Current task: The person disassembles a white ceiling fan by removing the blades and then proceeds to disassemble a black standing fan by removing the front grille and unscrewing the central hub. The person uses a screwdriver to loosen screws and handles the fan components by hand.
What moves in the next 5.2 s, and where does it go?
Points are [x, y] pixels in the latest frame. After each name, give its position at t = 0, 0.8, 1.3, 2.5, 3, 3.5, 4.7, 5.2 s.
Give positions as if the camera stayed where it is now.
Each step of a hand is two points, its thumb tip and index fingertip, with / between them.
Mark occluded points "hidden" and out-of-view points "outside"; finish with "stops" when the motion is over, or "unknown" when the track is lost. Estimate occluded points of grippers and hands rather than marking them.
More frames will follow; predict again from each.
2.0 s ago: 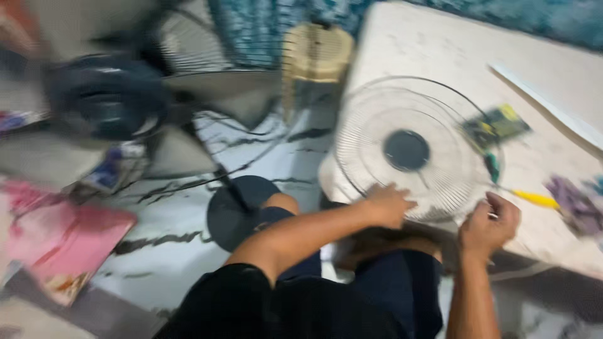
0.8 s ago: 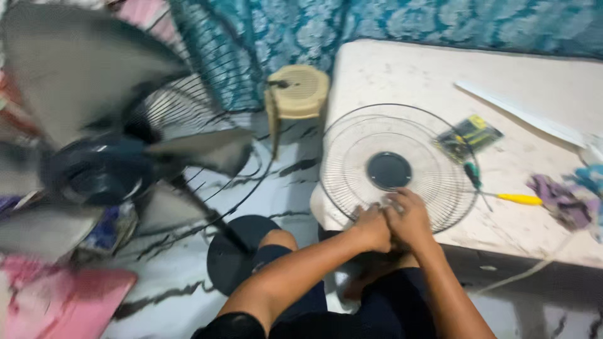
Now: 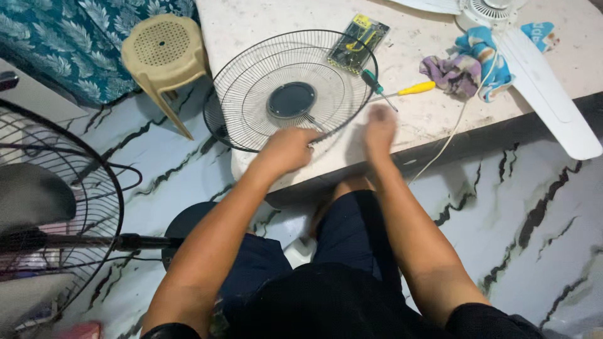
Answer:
black wire fan grille: [291, 99] [291, 116] [305, 119] stops
dark green-handled screwdriver: [319, 126] [409, 114] [347, 98] [349, 107] [347, 108] [349, 109] [340, 103] [342, 98]
left hand: [309, 150]/[324, 135] [311, 178]/[327, 166] [331, 157]/[322, 130] [320, 152]/[282, 110] stops
right hand: [372, 108]/[371, 105] [401, 130]/[398, 131] [337, 115]/[339, 113] [336, 115]/[338, 112] [335, 119]/[335, 117] [336, 119]/[337, 116] [335, 119]/[331, 106] [339, 93]/[344, 86]

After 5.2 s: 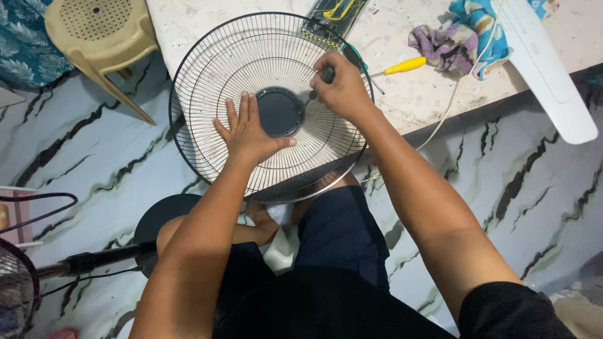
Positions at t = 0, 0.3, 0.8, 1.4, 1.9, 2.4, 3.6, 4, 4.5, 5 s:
right hand: [314, 80]/[319, 70] [307, 91]/[312, 87] [309, 94]/[308, 95] [309, 99]/[310, 94] [315, 97]/[315, 96] [310, 105]/[318, 96] [301, 105]/[308, 94] [303, 107]/[303, 89] stops

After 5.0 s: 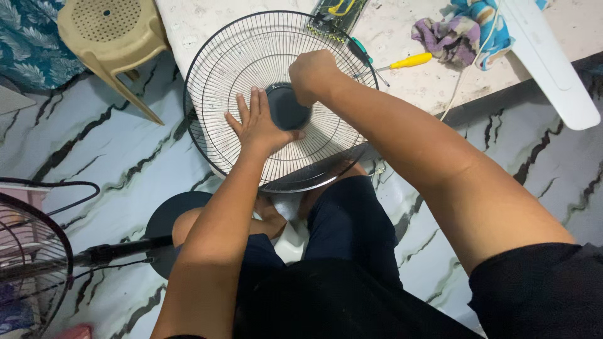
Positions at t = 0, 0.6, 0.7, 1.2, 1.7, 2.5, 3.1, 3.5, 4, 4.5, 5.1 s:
left hand: [307, 139]/[262, 90] [306, 138]/[262, 89] [306, 138]/[262, 90] [307, 138]/[261, 89] [306, 139]/[261, 90] [306, 139]/[260, 91] [306, 140]/[262, 90] [307, 140]/[263, 90] [309, 139]/[265, 90] [308, 139]/[265, 89] [302, 109]/[300, 93]

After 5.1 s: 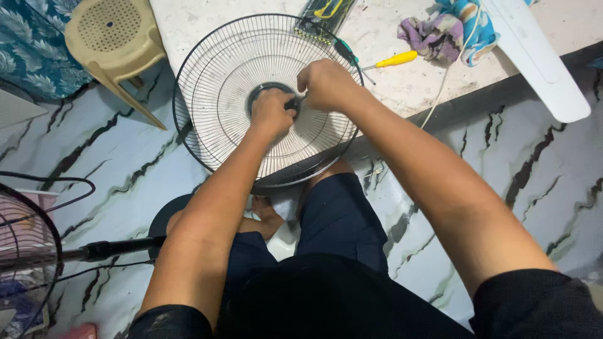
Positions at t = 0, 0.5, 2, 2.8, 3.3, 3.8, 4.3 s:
dark green-handled screwdriver: [303, 94] [319, 97] [322, 109] [319, 115] [350, 80] [400, 47] [398, 52]
left hand: [295, 111]/[293, 95] [292, 106]/[295, 105] [302, 106]/[296, 104] [296, 105]/[289, 109] [329, 74]/[323, 72] [373, 47]/[371, 43] [368, 44]/[370, 46]
right hand: [311, 96]/[304, 90] [325, 98]/[320, 92] [324, 109]/[322, 102] [324, 116]/[319, 109] [355, 86]/[349, 79] [404, 52]/[399, 47] [402, 57]/[399, 51]

